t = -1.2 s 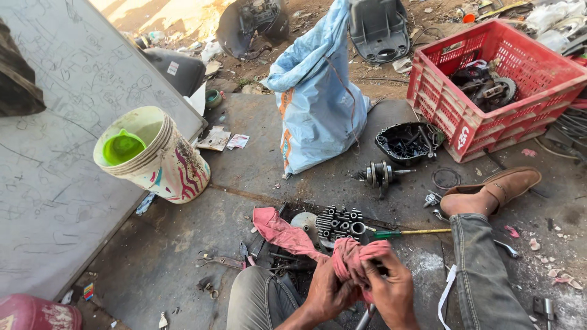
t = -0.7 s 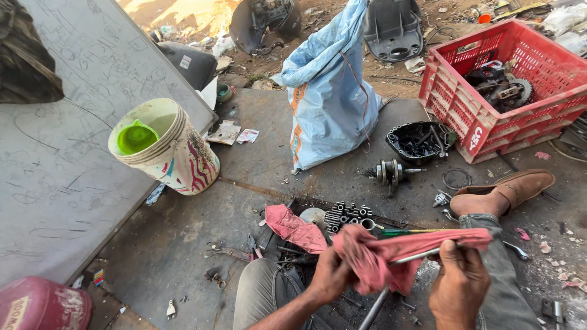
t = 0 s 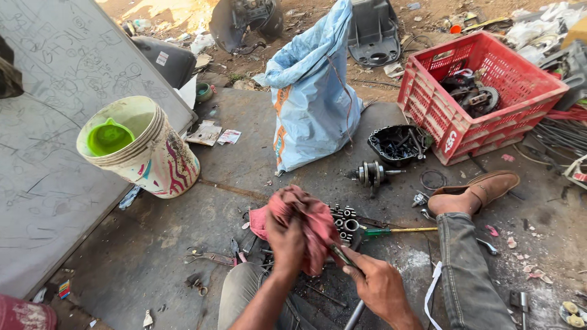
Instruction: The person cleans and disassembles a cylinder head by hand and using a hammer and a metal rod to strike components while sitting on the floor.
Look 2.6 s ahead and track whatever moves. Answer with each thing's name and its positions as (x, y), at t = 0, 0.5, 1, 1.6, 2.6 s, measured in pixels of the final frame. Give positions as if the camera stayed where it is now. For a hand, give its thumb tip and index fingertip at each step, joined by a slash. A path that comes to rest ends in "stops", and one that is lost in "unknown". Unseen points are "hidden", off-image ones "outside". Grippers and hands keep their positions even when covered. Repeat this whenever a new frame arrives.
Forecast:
crumpled pink cleaning rag: (305, 223) (345, 272) (261, 222) (177, 236) (177, 236)
long metal rod: (341, 255) (375, 258) (430, 254) (363, 256) (346, 254)
left hand: (299, 213)/(291, 199) (348, 282)/(340, 251) (252, 227)/(249, 223) (212, 273)/(199, 268) (230, 269)/(237, 272)
right hand: (346, 268)/(345, 245) (360, 262)/(364, 257) (441, 254)/(449, 257) (364, 251)/(372, 251) (350, 255)/(356, 251)

